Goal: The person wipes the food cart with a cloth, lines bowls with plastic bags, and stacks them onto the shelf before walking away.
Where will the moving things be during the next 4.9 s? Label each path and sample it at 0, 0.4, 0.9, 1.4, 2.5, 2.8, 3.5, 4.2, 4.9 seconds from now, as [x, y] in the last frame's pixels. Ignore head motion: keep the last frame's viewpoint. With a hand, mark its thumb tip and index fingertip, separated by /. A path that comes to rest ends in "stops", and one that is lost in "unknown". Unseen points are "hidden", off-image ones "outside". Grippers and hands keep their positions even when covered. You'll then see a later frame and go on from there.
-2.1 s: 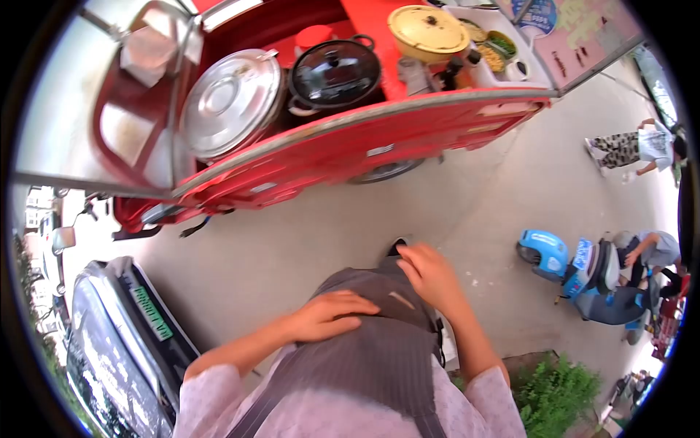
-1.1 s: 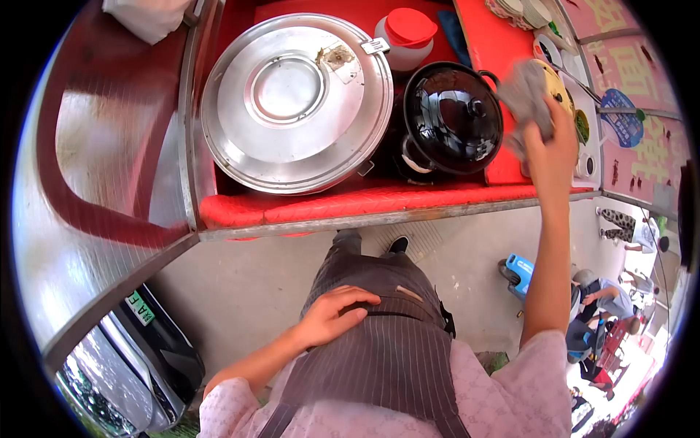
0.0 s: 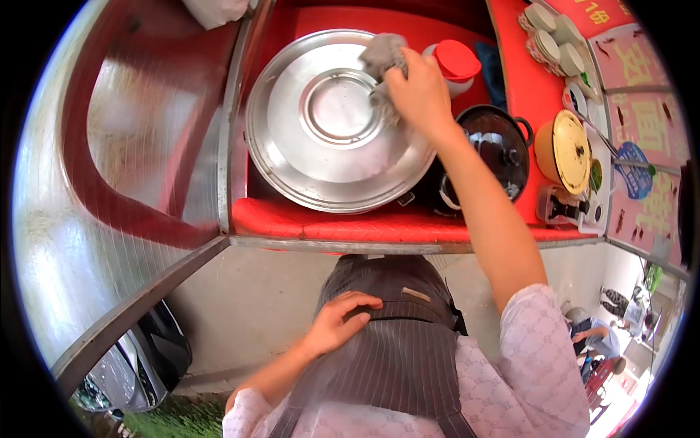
gray cleaning cloth: [383, 68] [246, 157] [478, 199] [533, 178] [534, 188] stops
stack of unlined paper bowls: [568, 61] [568, 61] [568, 61] [568, 61] [589, 62] [539, 38] [469, 45] stops
green-patterned paper bowl: hidden hidden hidden hidden hidden hidden [472, 39] [409, 99] [385, 120]
clear plastic bag: hidden hidden hidden hidden hidden hidden hidden [336, 138] [431, 303]
left hand: [367, 319]/[377, 303] [358, 321]/[364, 304] [394, 306]/[401, 290] [420, 267]/[428, 259] [490, 219]/[495, 211] [486, 201]/[493, 187] outside [358, 171]/[351, 176] [416, 274]/[404, 277]
right hand: [398, 69]/[402, 55] [257, 179]/[258, 174] [507, 223]/[506, 198] [547, 174]/[549, 171] [591, 67]/[588, 63] [556, 52]/[544, 45] [487, 38]/[497, 43] [445, 90]/[444, 100] [442, 324]/[444, 285]

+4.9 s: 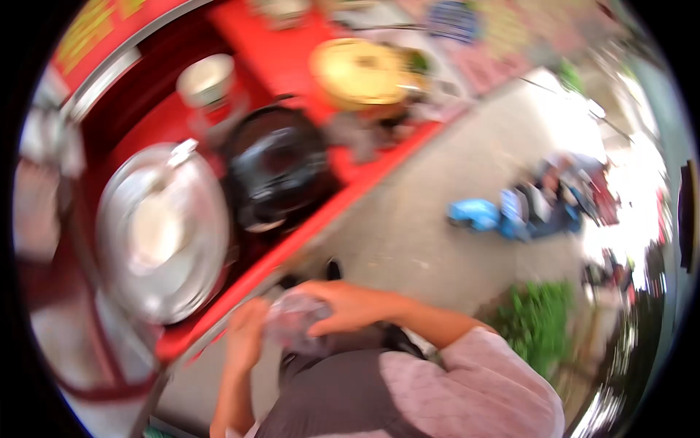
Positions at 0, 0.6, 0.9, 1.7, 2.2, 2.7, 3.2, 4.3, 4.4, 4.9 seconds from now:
green-patterned paper bowl: [157, 230] [157, 230] [157, 230] [157, 230] [157, 230] [157, 230] [157, 230] [161, 247] [161, 260] [184, 293]
clear plastic bag: [297, 322] [410, 353] [428, 374] [348, 333] [220, 335] [142, 304] [135, 238] [161, 249] [159, 261] [186, 289]
left hand: [264, 310]/[264, 317] [378, 355]/[380, 350] [420, 372]/[419, 369] [321, 341]/[330, 335] [217, 341]/[182, 312] [139, 330]/[134, 292] [126, 261]/[108, 231] [145, 297]/[144, 277] [148, 312]/[141, 282] [137, 313]/[160, 272]
right hand: [314, 334]/[296, 300] [435, 351]/[425, 348] [435, 378]/[430, 378] [385, 344]/[383, 346] [225, 367]/[252, 353] [172, 278]/[130, 274] [132, 207]/[133, 199] [164, 249]/[162, 218] [169, 254]/[166, 219] [188, 256]/[178, 233]

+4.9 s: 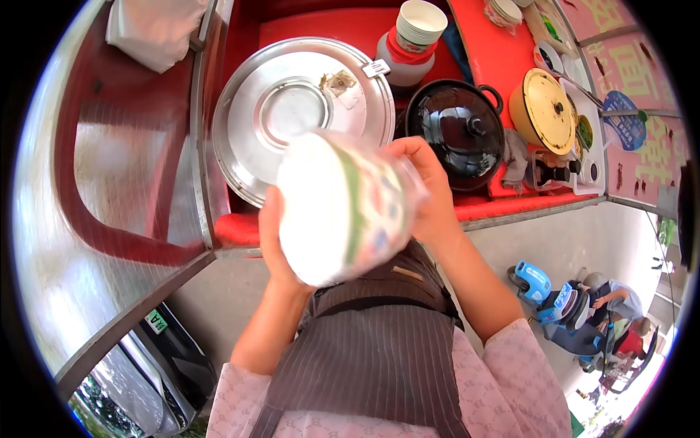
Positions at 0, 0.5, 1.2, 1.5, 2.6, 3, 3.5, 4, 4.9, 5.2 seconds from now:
stack of plastic-lined bowls: [502, 12] [502, 12] [502, 12] [502, 12] [507, 10] [565, 20] [563, 53] [550, 46] [531, 32] [518, 14]
green-patterned paper bowl: [341, 208] [378, 178] [446, 134] [489, 60] [507, 8] hidden hidden hidden hidden hidden
clear plastic bag: [350, 206] [377, 174] [451, 132] [490, 60] [505, 10] hidden hidden hidden hidden hidden
left hand: [262, 195]/[319, 168] [358, 191]/[341, 166] [437, 142]/[421, 119] [492, 135]/[427, 92] [447, 107]/[420, 99] [502, 29]/[481, 19] [511, 22]/[511, 21] [519, 41]/[511, 34] [507, 24]/[498, 23] [502, 19]/[502, 23]
right hand: [380, 177]/[380, 148] [417, 184]/[417, 172] [478, 150]/[482, 126] [512, 66]/[516, 42] [515, 18]/[512, 17] [571, 26]/[554, 10] [549, 43]/[524, 35] [553, 25]/[520, 21] [545, 34]/[531, 28] [533, 25]/[522, 23]

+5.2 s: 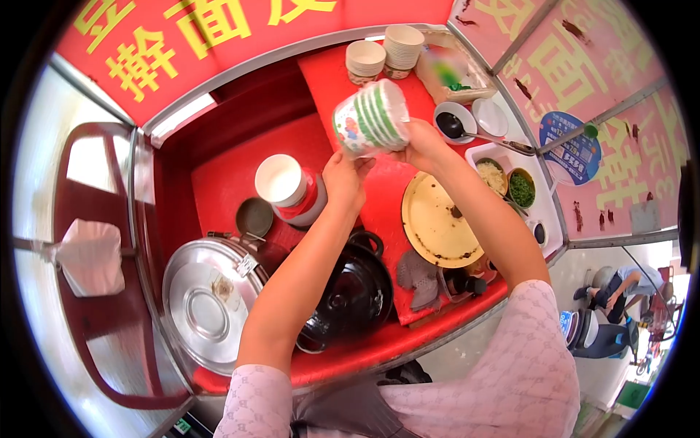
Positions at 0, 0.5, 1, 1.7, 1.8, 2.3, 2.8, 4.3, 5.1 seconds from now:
green-patterned paper bowl: hidden hidden hidden [286, 171] [286, 170] [250, 201] [215, 324] stops
clear plastic bag: hidden hidden hidden hidden hidden hidden [161, 364] [261, 413] [295, 426]
left hand: [351, 141]/[357, 142] [374, 137]/[379, 132] [299, 218]/[304, 210] [107, 290]/[100, 285] [105, 287]/[98, 285] [108, 287]/[105, 291] [189, 383]/[184, 390] [242, 409]/[233, 401] [265, 429]/[283, 430]
right hand: [393, 122]/[381, 125] [385, 109]/[381, 110] [371, 100]/[392, 101] [299, 172]/[311, 166] [299, 170]/[310, 163] [263, 203]/[276, 200] [222, 347]/[244, 344] [271, 426]/[274, 424] [318, 424]/[326, 421]

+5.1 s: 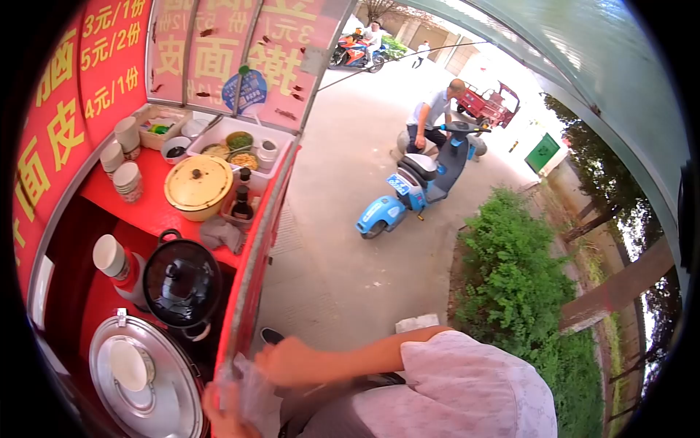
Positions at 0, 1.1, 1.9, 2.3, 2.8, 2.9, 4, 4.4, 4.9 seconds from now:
green-patterned paper bowl: [131, 365] [131, 365] [133, 360] [135, 366] [159, 391] [155, 399] [204, 382] [157, 353] [115, 177]
clear plastic bag: [247, 389] [161, 408] [139, 358] [142, 367] [163, 389] [163, 398] [206, 381] [163, 354] [117, 179]
left hand: [234, 418]/[224, 386] [157, 425]/[135, 411] [151, 387]/[116, 359] [157, 401]/[142, 390] [176, 415]/[157, 402] [158, 425]/[150, 400] [204, 399]/[194, 386] [160, 379]/[157, 358] [130, 305]/[120, 317]
right hand: [269, 376]/[266, 364] [156, 386]/[142, 380] [144, 353]/[126, 331] [148, 367]/[142, 360] [174, 386]/[164, 368] [182, 381]/[173, 374] [212, 398]/[202, 394] [184, 336]/[177, 315] [129, 174]/[124, 155]

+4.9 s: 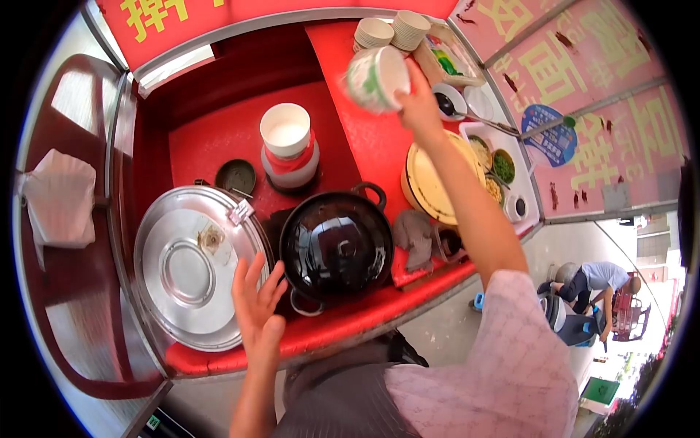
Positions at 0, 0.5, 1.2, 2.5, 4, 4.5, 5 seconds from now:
green-patterned paper bowl: [377, 80] [378, 66] hidden hidden hidden hidden hidden
clear plastic bag: hidden hidden hidden [230, 372] [219, 390] [156, 310] [189, 280]
left hand: [275, 320]/[240, 260] [208, 295]/[200, 276] [71, 230]/[64, 217] [183, 366]/[199, 368] [198, 396]/[210, 389] [146, 322]/[135, 291] [178, 298]/[165, 259]
right hand: [396, 94]/[406, 65] [396, 67]/[392, 48] [316, 102]/[338, 100] [240, 350]/[244, 357] [250, 378]/[231, 367] [159, 309]/[156, 290] [202, 274]/[184, 235]

